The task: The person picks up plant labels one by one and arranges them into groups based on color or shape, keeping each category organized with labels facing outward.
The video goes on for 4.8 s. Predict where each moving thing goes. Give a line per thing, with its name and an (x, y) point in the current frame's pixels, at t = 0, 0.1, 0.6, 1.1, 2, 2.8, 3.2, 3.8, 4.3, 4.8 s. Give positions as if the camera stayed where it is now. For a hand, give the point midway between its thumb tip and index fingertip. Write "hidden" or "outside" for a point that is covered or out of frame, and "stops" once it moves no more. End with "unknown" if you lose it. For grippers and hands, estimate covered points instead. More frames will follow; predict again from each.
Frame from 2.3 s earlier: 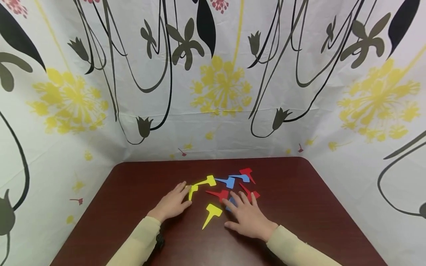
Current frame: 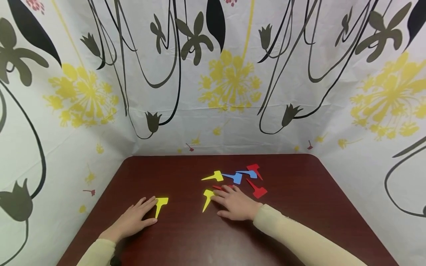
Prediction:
yellow T-shaped plant label: (208, 196) (207, 196) (201, 195) (196, 197) (180, 202) (170, 205) stops
right hand: (218, 206) (216, 205) (211, 204) (206, 206) (192, 208) (181, 211) (181, 211) (202, 186) (216, 186) (214, 185)

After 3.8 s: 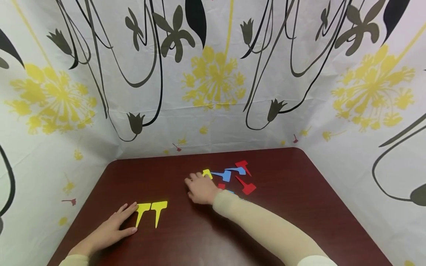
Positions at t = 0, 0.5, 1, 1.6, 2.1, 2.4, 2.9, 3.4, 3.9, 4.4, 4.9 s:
yellow T-shaped plant label: (207, 174) (205, 174) (204, 175) (203, 175) (196, 176) (191, 178) (185, 183) (183, 187) (180, 194) (179, 197) (179, 197)
right hand: (190, 187) (205, 185) (203, 185) (200, 184) (197, 186) (193, 190) (190, 194) (188, 200) (188, 206) stops

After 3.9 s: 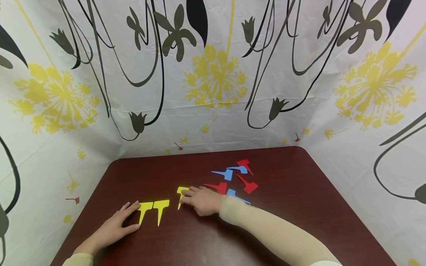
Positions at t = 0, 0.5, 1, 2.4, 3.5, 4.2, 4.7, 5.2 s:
yellow T-shaped plant label: (182, 192) (181, 195) (181, 196) (177, 204) stops
right hand: (189, 205) (191, 206) (189, 208) (188, 214) (192, 206) (211, 199) (222, 196) (224, 195)

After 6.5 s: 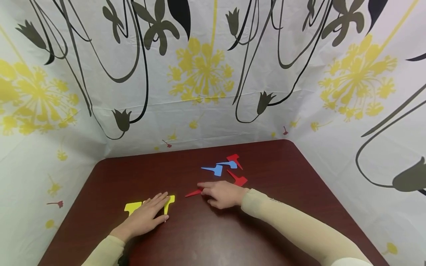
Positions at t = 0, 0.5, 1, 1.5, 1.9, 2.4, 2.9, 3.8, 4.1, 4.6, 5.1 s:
red T-shaped plant label: (200, 191) (200, 190) (201, 190) (199, 191) (199, 192) (198, 191) (198, 194) (197, 193) (195, 194) (189, 195) (184, 198)
right hand: (208, 197) (206, 197) (209, 200) (212, 199) (204, 198) (206, 205) (209, 203) (204, 207) (202, 207) (197, 208) (193, 210)

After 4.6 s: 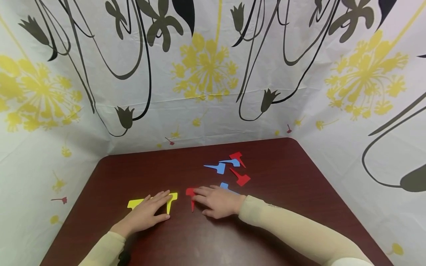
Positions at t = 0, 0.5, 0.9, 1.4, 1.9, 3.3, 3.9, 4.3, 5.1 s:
red T-shaped plant label: (242, 179) (242, 179) (242, 179) (242, 179) hidden (249, 183) (248, 185) (251, 187) (249, 195)
right hand: (200, 206) (196, 208) (193, 209) (195, 204) (228, 186) (255, 184) (254, 185) (259, 190) (256, 204)

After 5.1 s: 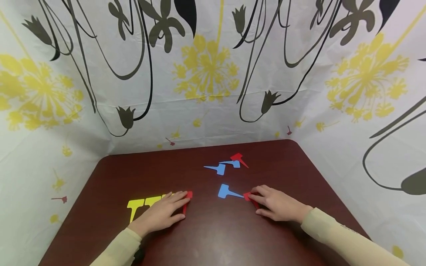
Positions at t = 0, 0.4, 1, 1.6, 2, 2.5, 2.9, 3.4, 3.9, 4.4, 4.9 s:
red T-shaped plant label: (249, 197) (248, 201) (244, 212) (224, 212) (214, 206) (206, 198) (202, 196) (198, 195) (202, 195) stops
blue T-shaped plant label: (225, 191) (225, 191) (225, 191) (225, 191) (225, 191) (225, 191) (225, 191) (225, 191) (223, 187) (220, 183) (234, 179)
right hand: (256, 205) (254, 210) (250, 221) (230, 221) (219, 215) (210, 206) (206, 203) (202, 203) (211, 197) (224, 195) (238, 189)

